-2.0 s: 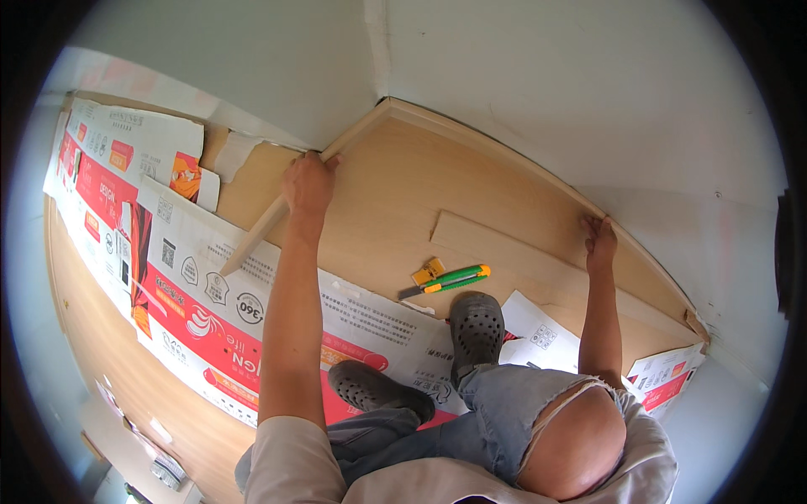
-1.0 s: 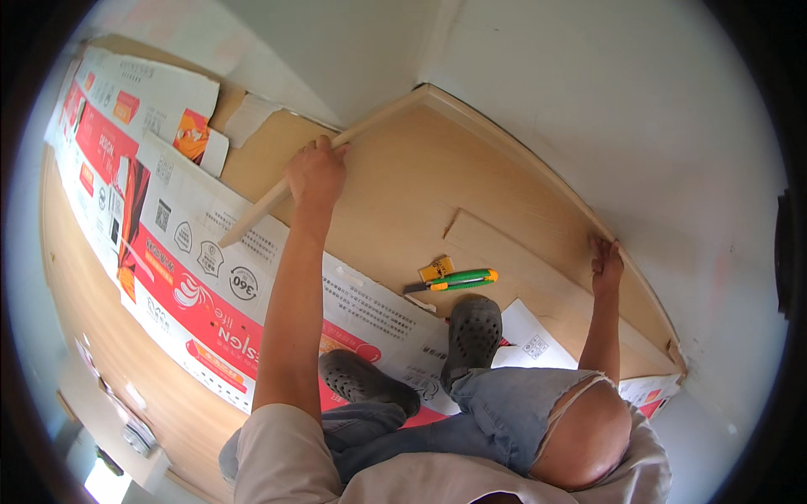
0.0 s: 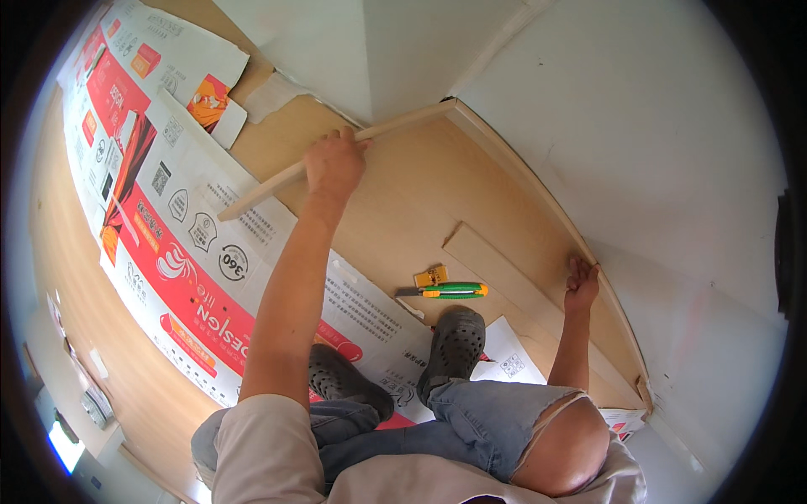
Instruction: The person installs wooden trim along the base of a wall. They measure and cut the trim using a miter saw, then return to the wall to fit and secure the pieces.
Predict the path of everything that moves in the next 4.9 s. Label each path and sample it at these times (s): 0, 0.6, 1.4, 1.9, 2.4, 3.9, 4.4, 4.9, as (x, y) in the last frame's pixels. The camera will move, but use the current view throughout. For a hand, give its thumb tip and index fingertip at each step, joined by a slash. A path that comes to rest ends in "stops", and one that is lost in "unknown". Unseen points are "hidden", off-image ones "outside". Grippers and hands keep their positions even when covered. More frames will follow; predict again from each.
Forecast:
short wooden trim strip: (330, 151) (347, 131) (302, 139) (296, 152) (326, 151) stops
small red pencil: hidden hidden hidden hidden (541, 254) (399, 143) (399, 144) (406, 143)
left hand: (366, 141)/(345, 144) (355, 135)/(341, 136) (329, 129)/(310, 131) (323, 138)/(310, 135) (365, 141)/(347, 140) (367, 145)/(351, 141) stops
right hand: (598, 265)/(583, 261) (585, 272)/(574, 265) (583, 254)/(567, 250) (572, 247)/(563, 244) (554, 233)/(539, 235) (381, 138)/(387, 132) (382, 138)/(388, 134) (394, 145)/(399, 142)

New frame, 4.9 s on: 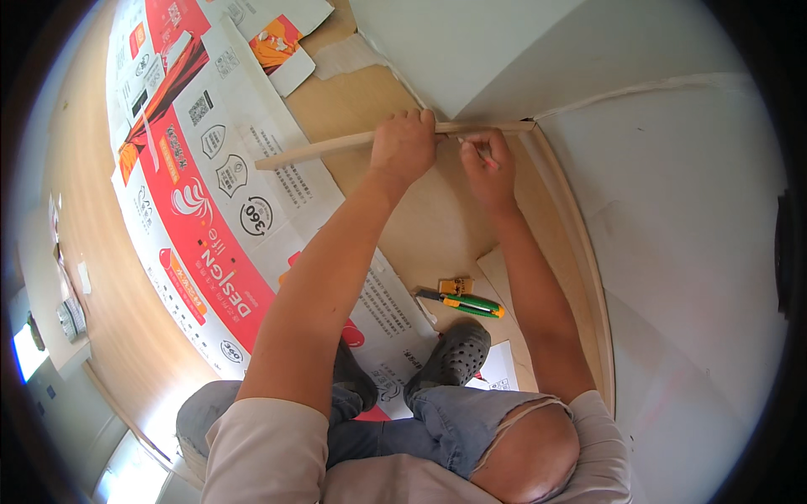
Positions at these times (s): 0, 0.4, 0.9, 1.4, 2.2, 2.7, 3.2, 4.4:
short wooden trim strip: (393, 134) (392, 131) (416, 109) (428, 104) (430, 103) (430, 106) (425, 100) (428, 96)
small red pencil: (477, 150) (462, 293) hidden hidden (502, 219) (509, 230) (506, 221) (508, 212)
left hand: (438, 138)/(421, 129) (417, 133)/(418, 123) (421, 119)/(430, 104) (430, 120)/(394, 61) (424, 102)/(400, 66) (351, 82)/(346, 61) (392, 56)/(371, 33) (401, 64)/(379, 36)
right hand: (464, 148)/(470, 146) (454, 285)/(458, 281) (503, 203)/(513, 193) (485, 202)/(499, 208) (489, 210)/(502, 212) (496, 218)/(507, 216) (493, 211)/(505, 210) (491, 206)/(502, 193)

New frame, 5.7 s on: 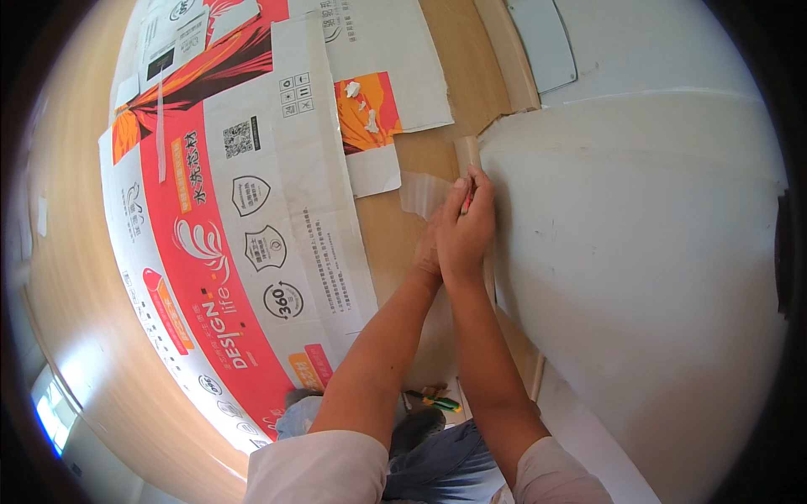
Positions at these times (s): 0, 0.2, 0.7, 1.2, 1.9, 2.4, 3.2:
short wooden trim strip: (483, 229) (484, 234) (479, 227) (483, 235) (480, 245) (480, 244) (484, 257)
small red pencil: (468, 198) (467, 185) hidden hidden (470, 190) (464, 211) (454, 245)
right hand: (459, 185)/(468, 174) (463, 172)/(477, 163) (473, 286)/(480, 269) (486, 318)/(494, 316) (468, 181)/(478, 170) (465, 172)/(476, 159) (445, 243)/(457, 227)

